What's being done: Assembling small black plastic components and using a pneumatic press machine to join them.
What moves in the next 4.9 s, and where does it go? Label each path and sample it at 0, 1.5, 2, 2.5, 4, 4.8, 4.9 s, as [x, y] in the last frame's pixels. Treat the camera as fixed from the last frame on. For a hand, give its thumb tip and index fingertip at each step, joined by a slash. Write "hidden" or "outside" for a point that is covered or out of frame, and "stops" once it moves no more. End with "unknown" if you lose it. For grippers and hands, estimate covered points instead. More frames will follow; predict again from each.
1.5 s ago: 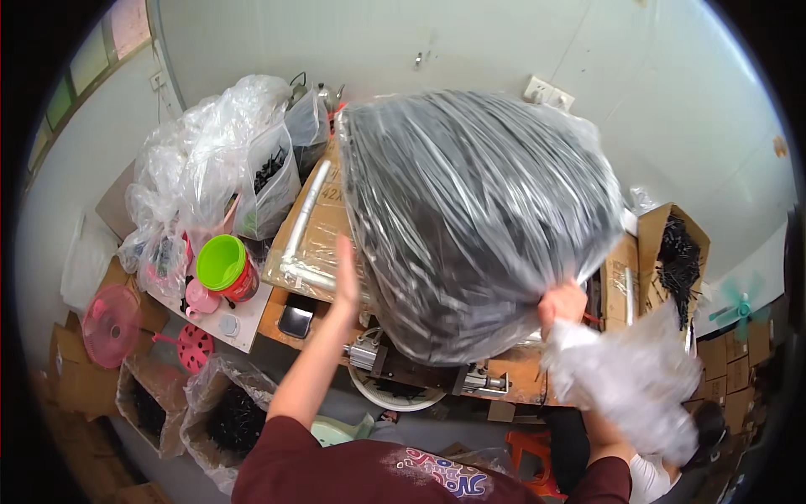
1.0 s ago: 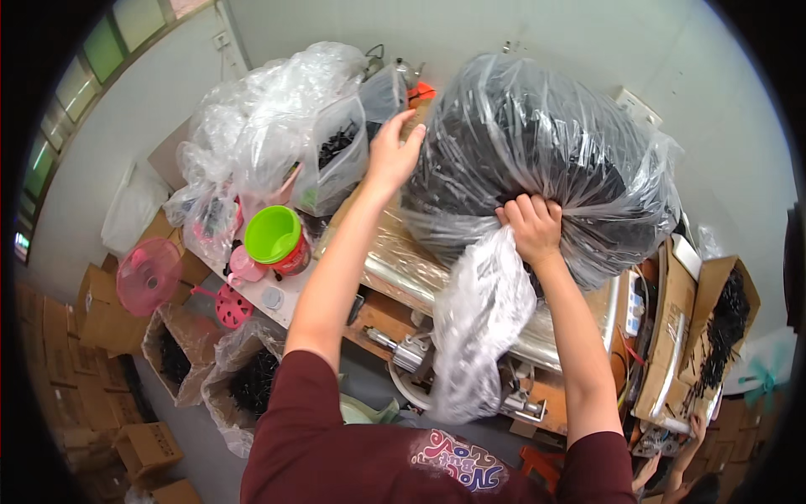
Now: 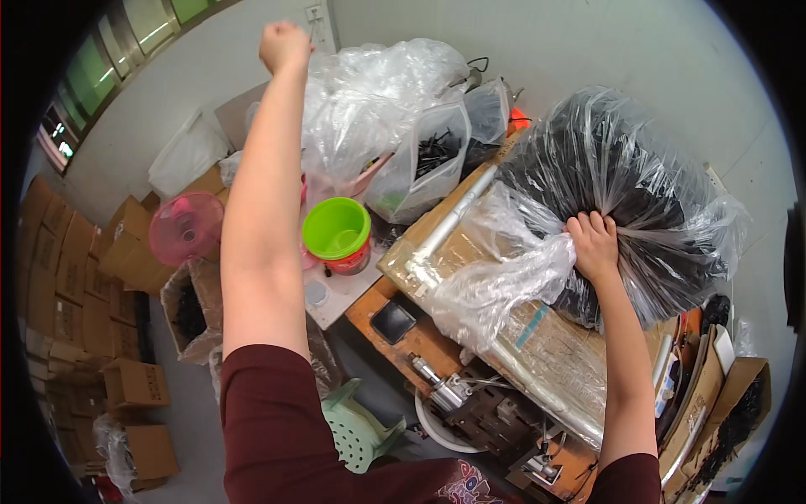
empty clear plastic bag: [359, 94] [180, 33] [518, 135] [673, 398] outside outside outside
left hand: [307, 33]/[301, 32] [741, 391]/[754, 361] [698, 475]/[721, 450] outside outside outside/[488, 500] [479, 502]/[500, 493]
right hand: [567, 231]/[574, 232] [567, 265]/[633, 164] unknown

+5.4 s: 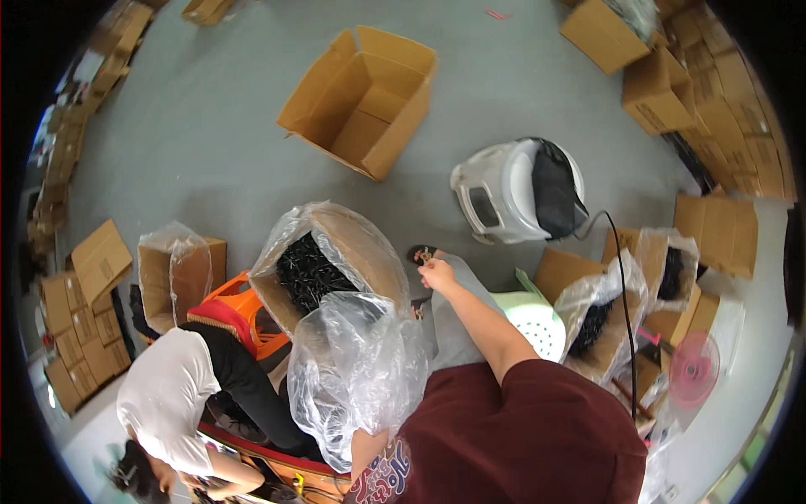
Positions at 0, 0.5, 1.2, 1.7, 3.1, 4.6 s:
empty clear plastic bag: [356, 372] [392, 375] [399, 366] [310, 326] [351, 167] [384, 203]
empty open cardboard box: [359, 103] [359, 103] [407, 131] [425, 157] [348, 175] [348, 175]
left hand: [387, 431]/[372, 438] [434, 423]/[426, 433] [450, 412]/[443, 418] [351, 426]/[339, 412] [312, 246]/[301, 243] [310, 184]/[269, 185]
right hand: [418, 269]/[421, 272] [379, 149]/[363, 136] [453, 184]/[453, 183] [459, 237]/[456, 235] [449, 210]/[447, 200] [438, 195]/[424, 174]

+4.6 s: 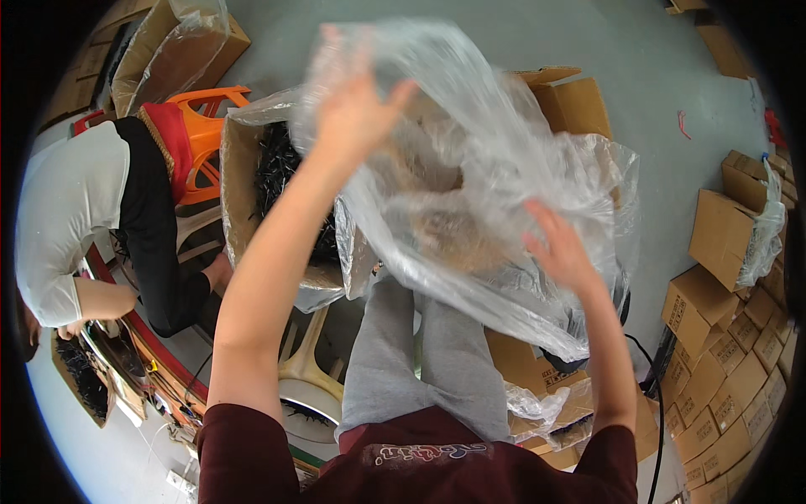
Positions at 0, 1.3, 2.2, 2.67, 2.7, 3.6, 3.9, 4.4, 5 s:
empty clear plastic bag: [472, 202] [496, 181] [513, 210] [496, 198] [494, 198] [500, 182] [497, 182] [494, 177] [508, 173]
empty open cardboard box: [529, 157] [529, 157] [529, 157] [529, 157] [529, 157] [506, 191] [504, 195] [502, 194] [515, 186]
left hand: [414, 88]/[359, 37] [406, 263]/[386, 220] [457, 307]/[453, 269] [437, 207]/[426, 158] [440, 194]/[425, 143] [378, 165]/[394, 172] [392, 228]/[397, 223] [387, 259]/[375, 252] [442, 295]/[429, 276]
right hand: [522, 243]/[529, 205] [530, 238]/[525, 220] [581, 254]/[583, 237] [581, 91]/[587, 65] [580, 84]/[585, 57] [630, 89]/[627, 86] [625, 133]/[623, 131] [631, 149]/[652, 148] [514, 251]/[509, 250]

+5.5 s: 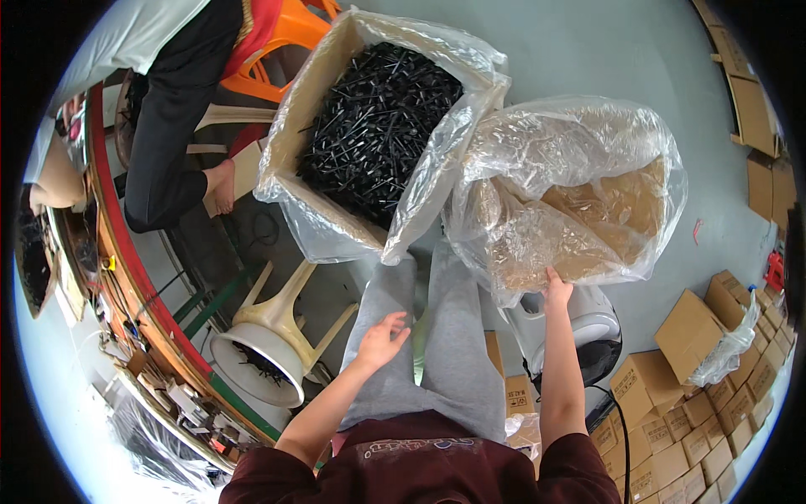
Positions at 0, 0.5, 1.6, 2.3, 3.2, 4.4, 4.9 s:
empty clear plastic bag: [567, 199] [538, 217] [538, 217] [538, 217] [538, 217] hidden hidden
pale green plastic stool: [419, 346] [419, 346] hidden hidden [373, 344] hidden hidden
white basin of black parts: [257, 365] [257, 365] [267, 369] [274, 381] stops
left hand: [407, 333]/[402, 314] [383, 344]/[378, 327] [314, 380]/[298, 379] [337, 405]/[308, 409] [354, 419]/[335, 425] [419, 382]/[419, 373] [416, 360]/[419, 353]
right hand: [548, 267]/[553, 267] [463, 284]/[483, 249] [359, 335]/[350, 324] [358, 331]/[356, 323] [392, 336]/[368, 328] [380, 300]/[382, 294] [345, 301]/[334, 301]

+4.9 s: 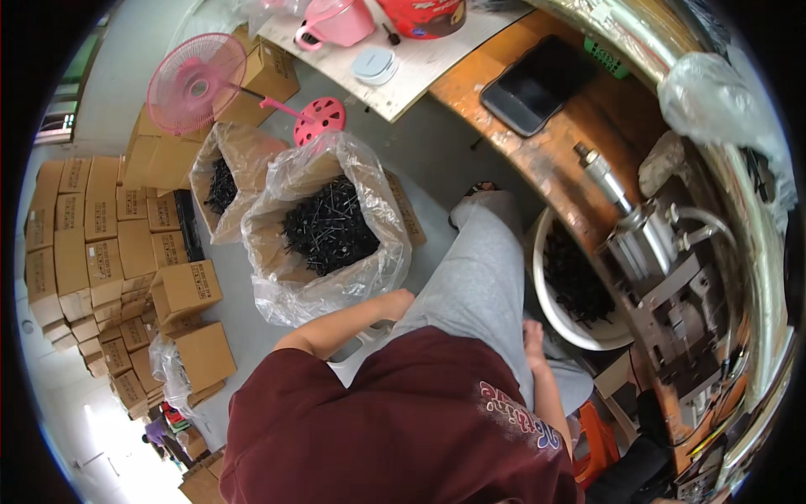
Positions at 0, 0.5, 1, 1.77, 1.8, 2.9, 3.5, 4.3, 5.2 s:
left hand: [409, 314]/[410, 311] [408, 299]/[411, 283] [367, 287]/[352, 258] [410, 269]/[416, 235] [409, 266]/[414, 231] [504, 292]/[538, 278] unknown
right hand: [507, 340]/[520, 324] [519, 331]/[525, 320] [525, 327]/[529, 315] [505, 328]/[508, 319] [505, 325]/[507, 317] [504, 335]/[508, 327] [743, 281]/[756, 278] [757, 185]/[770, 171] [727, 129]/[733, 118]

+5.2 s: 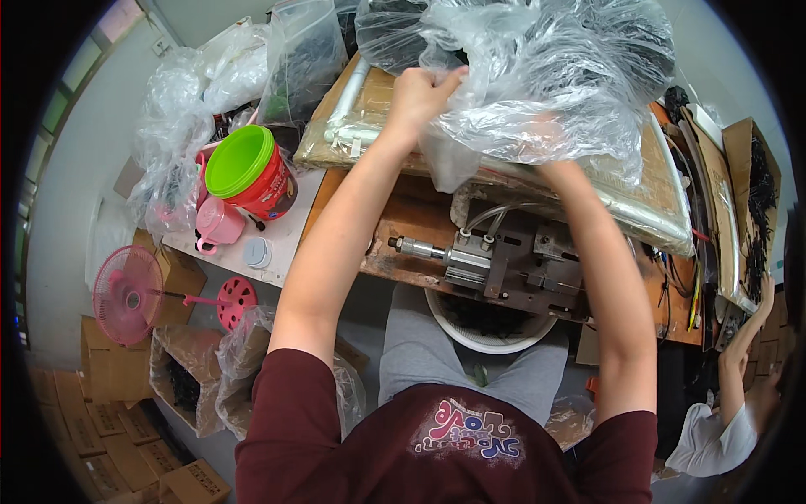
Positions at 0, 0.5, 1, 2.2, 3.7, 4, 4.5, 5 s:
large clear bag of black plastic parts: [529, 63] [529, 64] [532, 63] [545, 63] [559, 83] stops
handful of black plastic parts: hidden hidden hidden [520, 156] [539, 155] [544, 154] [538, 134] [536, 118]
left hand: [459, 87]/[446, 92] [432, 88]/[424, 88] [426, 138]/[385, 149] outside [533, 161]/[536, 134] [525, 157]/[535, 143] [526, 137]/[550, 125] [542, 124]/[542, 105]
right hand: [495, 124]/[498, 109] [560, 41]/[555, 6] [546, 30]/outside [700, 134]/[703, 123] [577, 168]/[584, 158] [593, 155]/[595, 151] [580, 40]/[590, 26] [587, 266]/[594, 262]

